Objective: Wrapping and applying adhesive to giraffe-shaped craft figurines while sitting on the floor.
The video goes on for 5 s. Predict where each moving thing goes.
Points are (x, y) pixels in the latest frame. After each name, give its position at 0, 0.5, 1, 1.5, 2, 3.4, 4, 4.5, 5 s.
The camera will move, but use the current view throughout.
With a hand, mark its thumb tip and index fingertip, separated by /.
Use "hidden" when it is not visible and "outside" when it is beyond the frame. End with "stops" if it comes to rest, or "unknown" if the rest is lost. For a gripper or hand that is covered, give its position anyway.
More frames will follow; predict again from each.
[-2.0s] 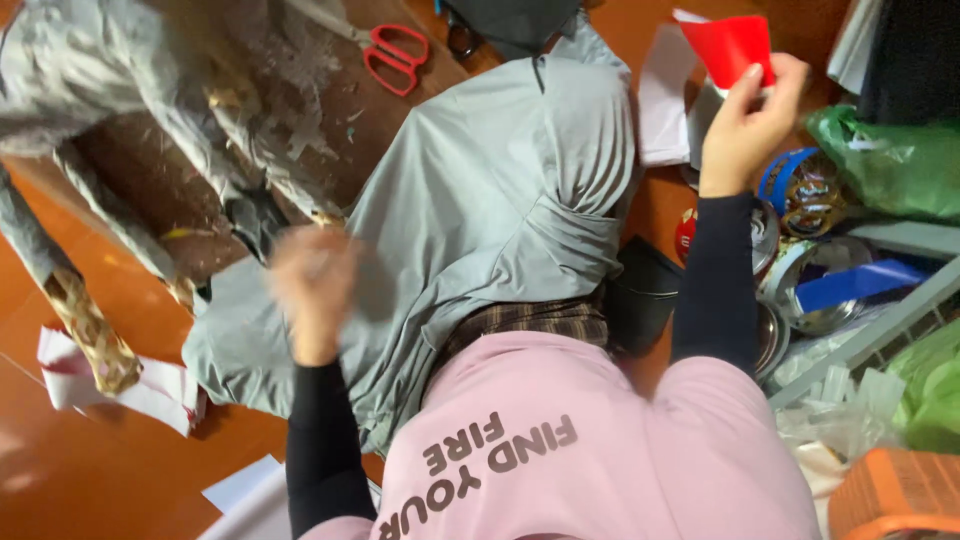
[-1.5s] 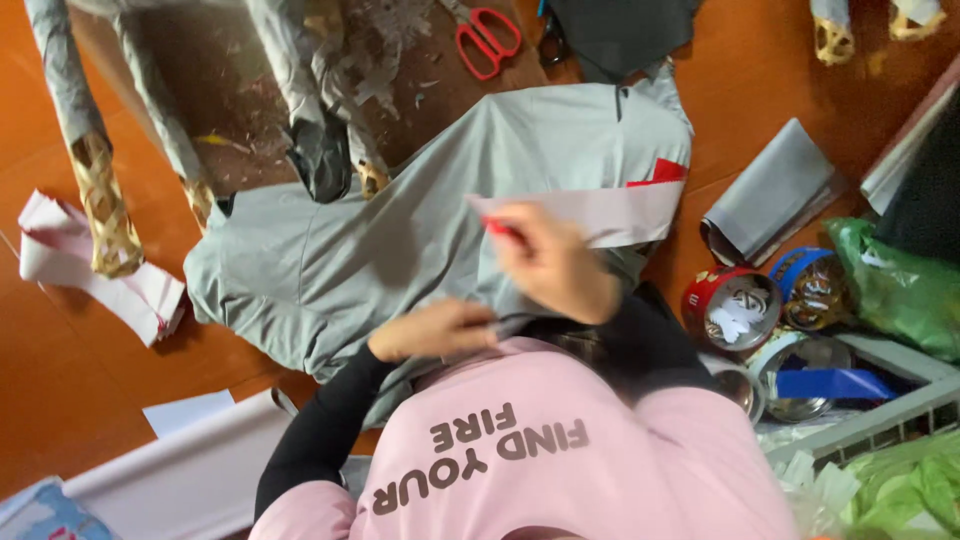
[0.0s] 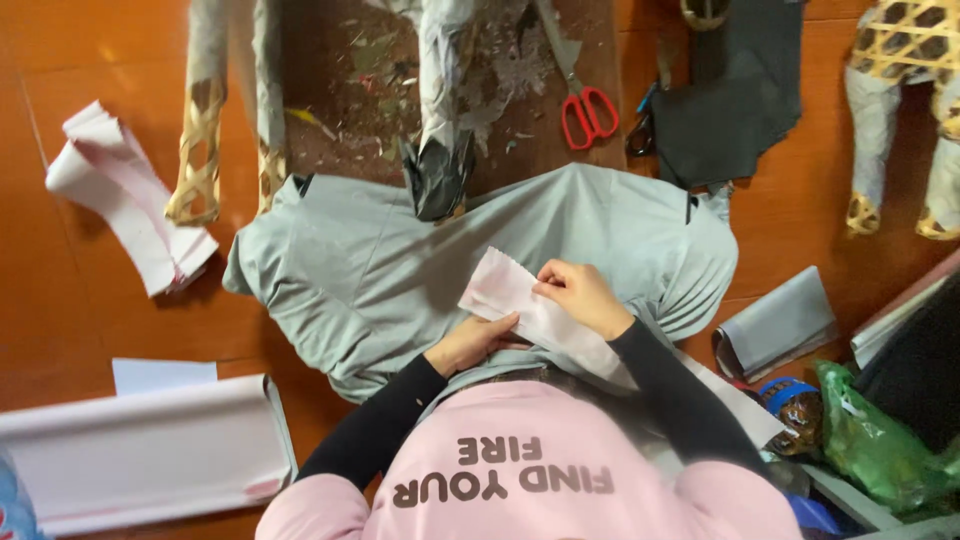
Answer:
paper-covered bamboo giraffe figurine: (435, 37) (435, 37) (435, 37) (435, 37) (435, 37) (435, 37) (457, 89) (466, 59) (464, 36)
red paper strip with white back: (562, 322) (711, 110) (662, 19) (690, 41) (657, 141) (558, 161) (560, 171) (556, 136) (466, 175)
white-backed paper strip: (502, 300) (562, 320) (564, 298) stops
left hand: (514, 315)/(529, 312) (509, 321)/(520, 323) (499, 300)/(513, 313) (491, 293)/(503, 303) (422, 240)/(421, 232) (418, 182)/(422, 188) (487, 183)/(460, 147) (491, 182)/(459, 134) (452, 188)/(391, 145)
right hand: (536, 290)/(541, 284) outside outside outside (602, 140)/(602, 98) (499, 179)/(500, 169) (497, 180)/(496, 172) (465, 130)/(450, 159) (460, 139)/(435, 127)

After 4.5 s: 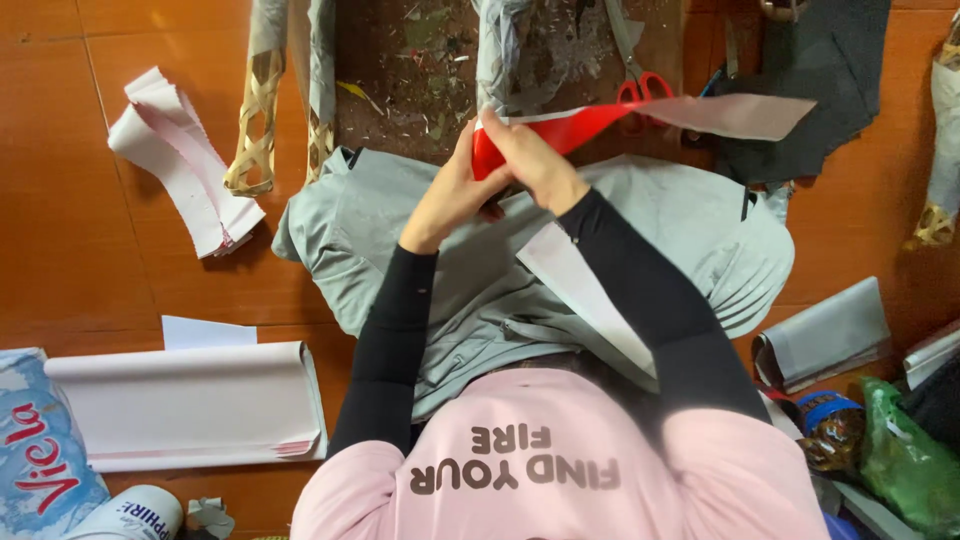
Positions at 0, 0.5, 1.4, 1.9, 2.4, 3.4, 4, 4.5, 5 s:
paper-covered bamboo giraffe figurine: (499, 33) (502, 9) (499, 15) (494, 13) (495, 1) outside outside outside outside
red paper strip with white back: (585, 125) (488, 157) (563, 129) (553, 119) (431, 128) (544, 107) (466, 120) (503, 73) (514, 83)
left hand: (513, 167)/(485, 113) (472, 169)/(414, 119) (494, 143)/(452, 103) (495, 148)/(474, 114) (378, 74)/(296, 42) (499, 123)/(466, 74) (435, 75)/(367, 25) (561, 75)/outside (501, 91)/(480, 50)
right hand: (491, 110)/(473, 138) (485, 119)/(461, 104) (525, 138)/(519, 136) (497, 122)/(483, 112) (468, 108)/(453, 88) (643, 134)/(618, 144) (488, 61)/(459, 47) (518, 100)/(542, 66) (652, 74)/(650, 69)

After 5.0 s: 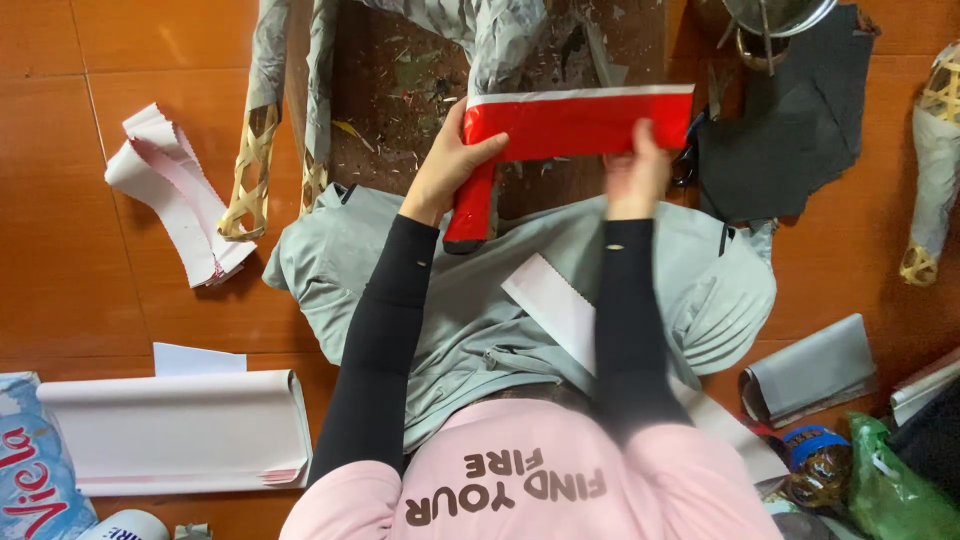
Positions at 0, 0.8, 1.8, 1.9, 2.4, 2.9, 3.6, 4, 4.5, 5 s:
paper-covered bamboo giraffe figurine: (480, 23) (459, 13) outside outside outside (440, 4) (449, 4) (453, 14) (459, 14) (443, 8)
red paper strip with white back: (518, 127) (481, 146) (493, 116) (489, 115) (481, 131) (485, 120) (488, 142) (483, 149) (486, 157) (479, 144)
left hand: (506, 136)/(486, 99) (501, 156)/(458, 96) (509, 92)/(503, 78) (511, 98)/(488, 64) (512, 100)/(505, 78) (497, 117)/(464, 93) (512, 119)/(510, 111) (514, 128)/(512, 114) (513, 135)/(507, 130) (494, 121)/(462, 76)
right hand: (647, 119)/(644, 113) (510, 70)/(457, 75) (547, 76)/(533, 73) (541, 71)/(524, 71) (474, 195)/(482, 157) (469, 196)/(490, 156) (570, 116)/(567, 113) (536, 45)/(552, 60) (514, 4)/(539, 22) (493, 110)/(509, 88)

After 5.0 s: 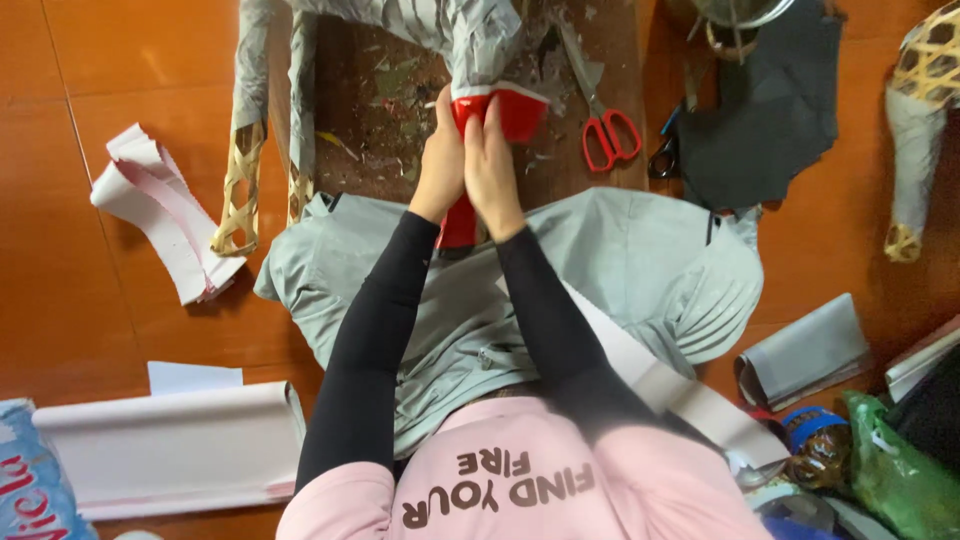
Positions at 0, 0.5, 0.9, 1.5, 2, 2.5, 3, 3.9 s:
paper-covered bamboo giraffe figurine: (420, 18) outside outside outside outside outside outside (399, 1)
red paper strip with white back: (465, 150) (471, 169) (458, 178) (457, 184) (466, 180) (470, 174) (471, 162) (477, 166)
wooden glue brush: hidden (708, 24) (708, 24) (730, 32) (698, 18) (451, 130) (387, 157) (406, 143)
left hand: (480, 126)/(444, 83) (477, 118)/(406, 83) (434, 58)/(436, 50) (414, 66)/(443, 58) (418, 65)/(439, 50) (411, 69)/(438, 46) (379, 74)/(438, 44) (383, 75)/(442, 48)
right hand: (476, 116)/(492, 92) (492, 45)/(467, 51) (481, 63)/(449, 91) (752, 33)/(758, 13) (711, 104)/(712, 68) (512, 205)/(508, 190) (423, 248)/(432, 237) (426, 215)/(433, 214)

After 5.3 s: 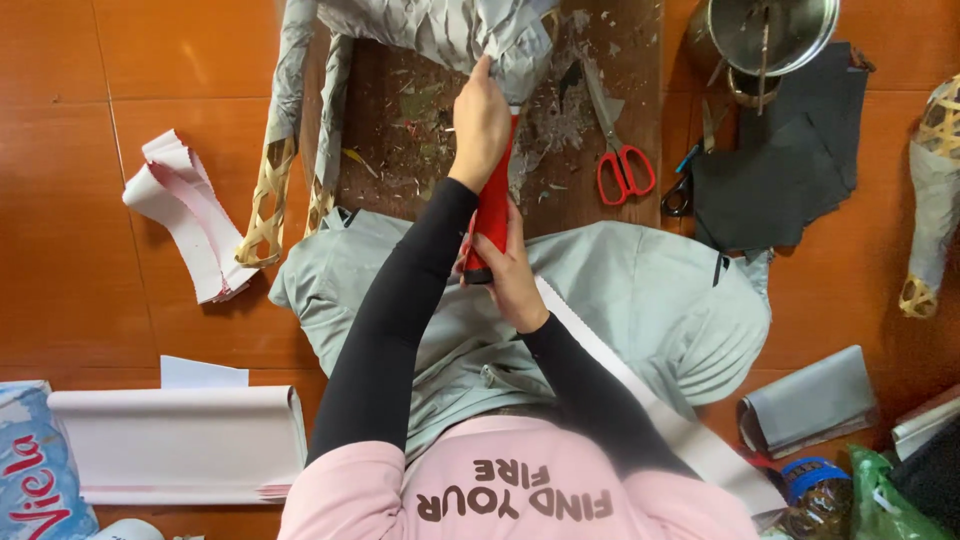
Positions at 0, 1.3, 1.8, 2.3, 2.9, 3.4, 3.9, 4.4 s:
paper-covered bamboo giraffe figurine: (435, 27) (412, 50) (496, 57) (623, 95) (465, 21) stops
red paper strip with white back: (495, 187) (476, 188) (535, 113) (679, 93) (642, 94) stops
black paper sheet: (746, 199) (746, 199) (746, 199) (746, 199) (747, 200) (743, 205) (497, 289) (478, 305)
left hand: (488, 81)/(481, 57) (414, 136)/(389, 85) (276, 156)/(281, 142) (423, 205)/(420, 187) (527, 377)/(523, 393) (515, 360)/(524, 369) (484, 291)/(498, 288) (454, 305)/(471, 290)
right hand: (477, 234)/(496, 192) (477, 238)/(493, 195) (550, 170)/(542, 145) (696, 169)/(679, 158) (714, 195)/(722, 199) (738, 202)/(748, 212) (481, 376)/(480, 366) outside

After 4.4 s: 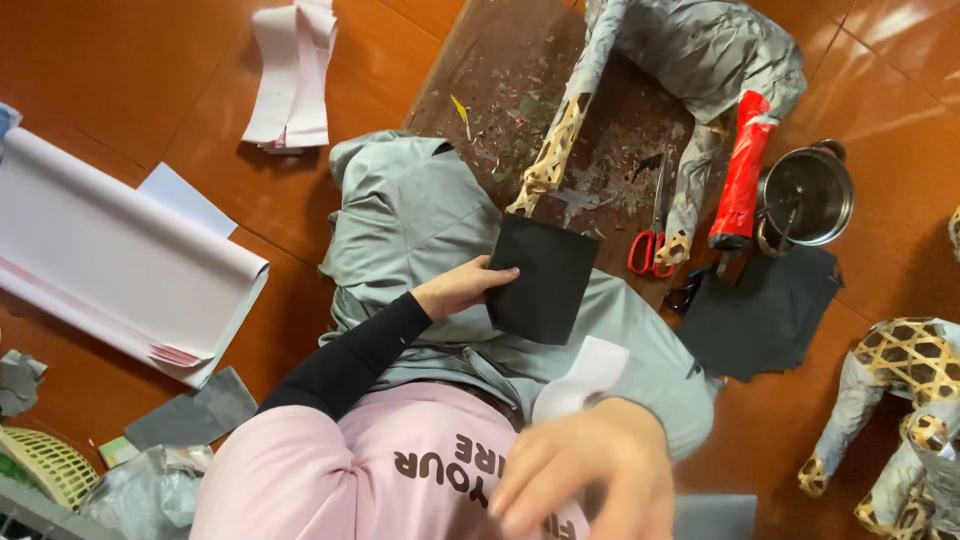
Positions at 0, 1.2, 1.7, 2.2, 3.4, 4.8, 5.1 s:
paper-covered bamboo giraffe figurine: (698, 52) (698, 52) (698, 52) (698, 52) (709, 88) (716, 175) (716, 175)
black paper sheet: (540, 279) (571, 283) (578, 307) hidden (521, 303) (517, 227) (531, 212)
black paper sheet: hidden (621, 288) (632, 340) (732, 349) (737, 339) stops
left hand: (515, 270)/(525, 271) (535, 270)/(548, 272) (560, 293)/(572, 294) (502, 383)/(494, 381) (502, 268)/(513, 269) (479, 224)/(511, 234) (520, 243)/(507, 214)
right hand: outside (643, 317)/(643, 311) (636, 342)/(633, 335) (754, 388)/(748, 385) (558, 221)/(553, 205) (532, 279)/(548, 254) (552, 218)/(557, 224)

